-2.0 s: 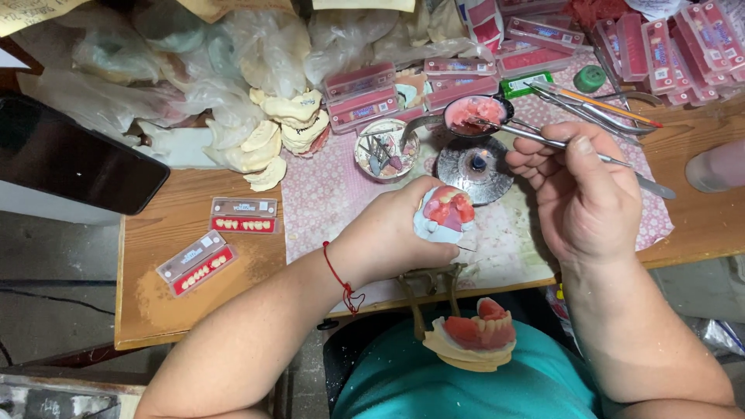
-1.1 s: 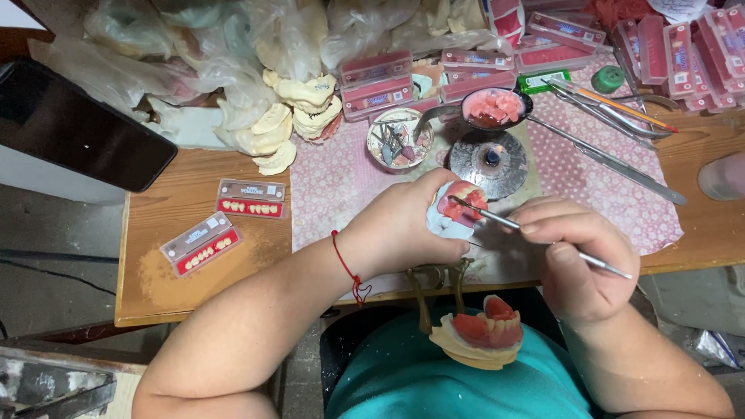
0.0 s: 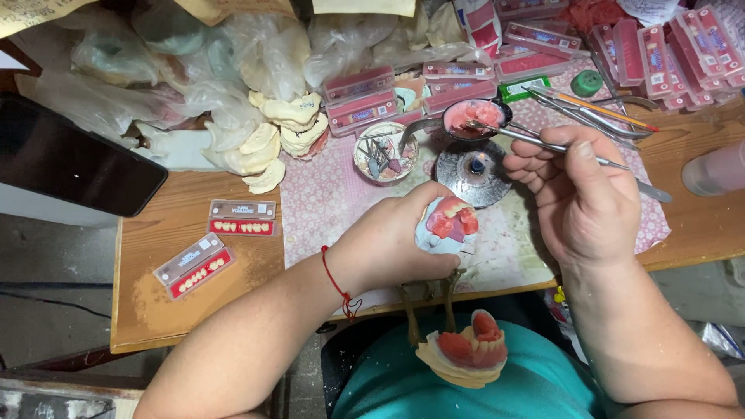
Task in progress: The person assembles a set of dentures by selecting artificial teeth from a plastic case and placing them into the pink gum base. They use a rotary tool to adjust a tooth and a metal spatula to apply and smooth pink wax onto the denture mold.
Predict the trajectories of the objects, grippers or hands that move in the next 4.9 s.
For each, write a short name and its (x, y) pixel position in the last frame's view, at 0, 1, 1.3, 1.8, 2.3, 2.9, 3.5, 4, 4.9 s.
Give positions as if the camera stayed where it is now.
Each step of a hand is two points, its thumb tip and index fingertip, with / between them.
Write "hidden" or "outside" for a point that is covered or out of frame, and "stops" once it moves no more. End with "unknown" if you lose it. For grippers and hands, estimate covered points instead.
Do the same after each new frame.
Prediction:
brass articulator with denture models: (452, 289) (449, 290) (449, 290) (448, 290) (447, 291) (448, 289) (448, 290) (436, 291) (258, 369)
thin metal wax spatula: (549, 145) (588, 162) (557, 153) (564, 171) (525, 255) (535, 266) (595, 171) (564, 187) (559, 204)
left hand: (452, 262)/(451, 210) (449, 265)/(454, 207) (449, 266)/(451, 207) (448, 265)/(451, 209) (452, 265)/(453, 207) (451, 266)/(452, 207) (449, 266)/(452, 207) (436, 265)/(444, 204) (257, 350)/(237, 274)
right hand: (578, 142)/(549, 138) (613, 165)/(588, 163) (578, 145)/(550, 141) (598, 168)/(563, 162) (543, 268)/(514, 253) (548, 283)/(518, 264) (620, 177)/(596, 172) (571, 187)/(570, 182) (289, 254)/(288, 244)

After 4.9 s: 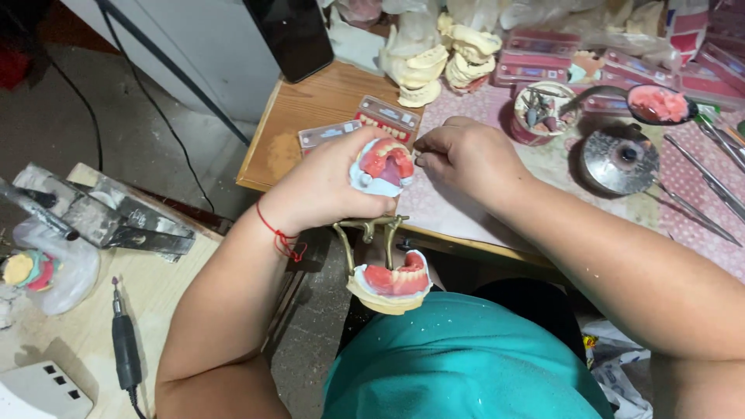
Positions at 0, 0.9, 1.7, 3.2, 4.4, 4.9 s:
brass articulator with denture models: (383, 227) (378, 225) (430, 238) (507, 236) stops
left hand: (394, 209)/(399, 143) (391, 208)/(395, 145) (442, 219)/(461, 163) (549, 225)/(568, 188) (542, 222)/(564, 197) (533, 223)/(563, 197)
right hand: (423, 159)/(424, 151) (424, 168)/(413, 158) (495, 137)/(498, 130) (574, 202)/(576, 190) (570, 202)/(563, 196) (570, 199)/(568, 198)

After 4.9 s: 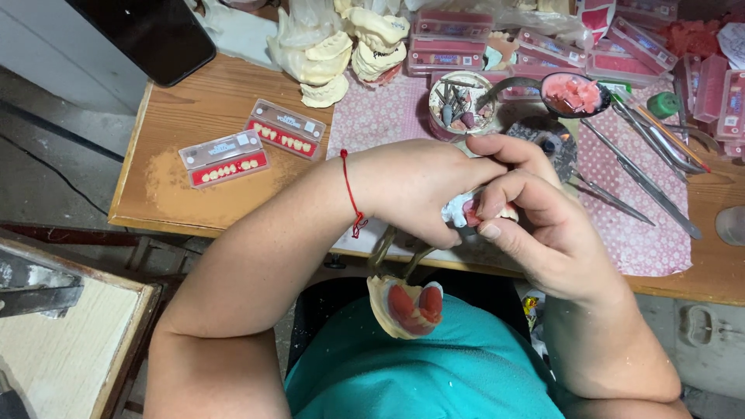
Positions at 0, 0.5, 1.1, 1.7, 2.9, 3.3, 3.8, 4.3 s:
left hand: (458, 239)/(485, 208) (464, 238)/(487, 208) (473, 241)/(487, 207) (465, 238)/(480, 208) (463, 238)/(482, 204) stops
right hand: (488, 223)/(486, 220) (492, 222)/(488, 221) (491, 227)/(491, 214) (494, 219)/(487, 215) (498, 219)/(494, 204) (498, 213)/(488, 208) stops

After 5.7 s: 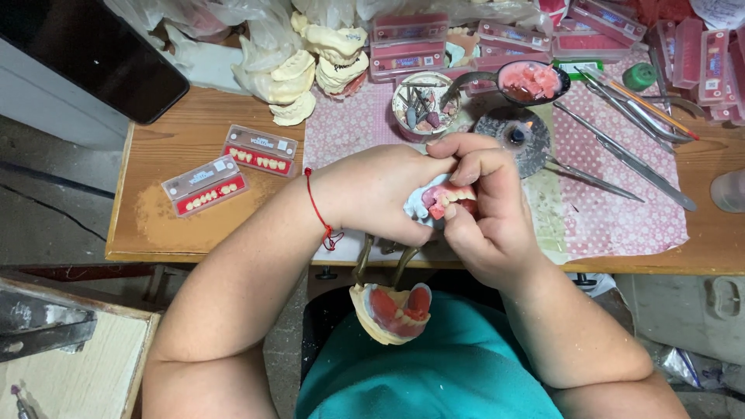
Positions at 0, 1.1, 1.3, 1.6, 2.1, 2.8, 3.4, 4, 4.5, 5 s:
small artificial tooth: (449, 198) (445, 192) hidden hidden hidden (440, 198) (433, 200) hidden hidden hidden
left hand: (429, 228)/(436, 197) (427, 228)/(454, 187) (425, 230)/(465, 182) (424, 232)/(464, 183) (426, 233)/(465, 184) (428, 231)/(440, 201) (428, 231)/(426, 206) (428, 231)/(443, 197) stops
right hand: (449, 198)/(461, 184) (472, 206)/(476, 184) (614, 175)/(604, 174) (604, 63)/(599, 57) (567, 44)/(581, 35) (448, 222)/(446, 181) (434, 210)/(441, 181) (442, 210)/(436, 196) (445, 206)/(437, 198) (449, 205)/(438, 198)

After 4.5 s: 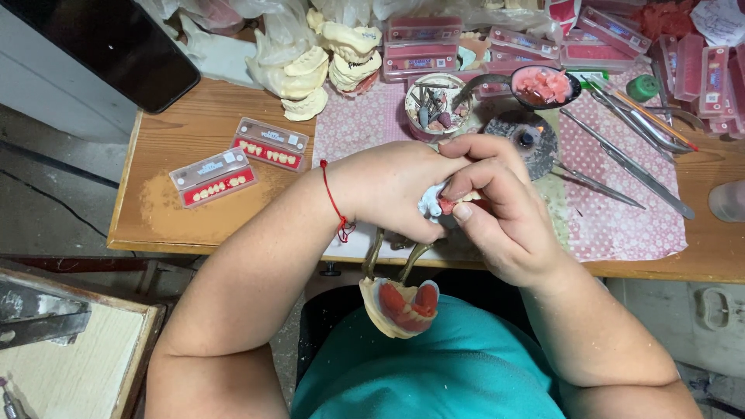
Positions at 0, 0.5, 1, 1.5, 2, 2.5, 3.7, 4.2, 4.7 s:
brass articulator with denture models: (417, 255) (418, 255) (418, 254) (418, 255) (427, 235) (465, 265) (480, 244) (481, 249) (483, 249)
left hand: (438, 231)/(451, 197) (438, 231)/(451, 197) (438, 231)/(450, 197) (435, 228)/(448, 201) (440, 210)/(478, 147) (461, 207)/(502, 183) (438, 254)/(437, 249) (448, 267)/(454, 257) (450, 265)/(455, 258)
right hand: (460, 203)/(451, 195) (464, 202)/(452, 196) (463, 206)/(452, 192) (454, 217)/(446, 195) (475, 329)/(550, 248) (439, 304)/(465, 193) (457, 293)/(496, 182) (456, 296)/(494, 187) (453, 295)/(495, 188)

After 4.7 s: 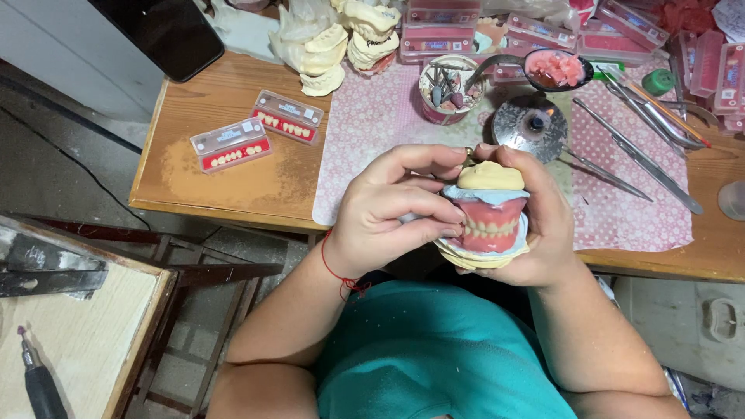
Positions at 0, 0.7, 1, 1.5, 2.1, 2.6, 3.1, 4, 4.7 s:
left hand: (453, 227)/(458, 220) (452, 227)/(454, 222) (454, 226)/(453, 225) (453, 229)/(449, 225) (451, 231)/(435, 214) (444, 229)/(432, 201) (448, 222)/(448, 186) (449, 222)/(445, 192) (451, 210)/(450, 188)

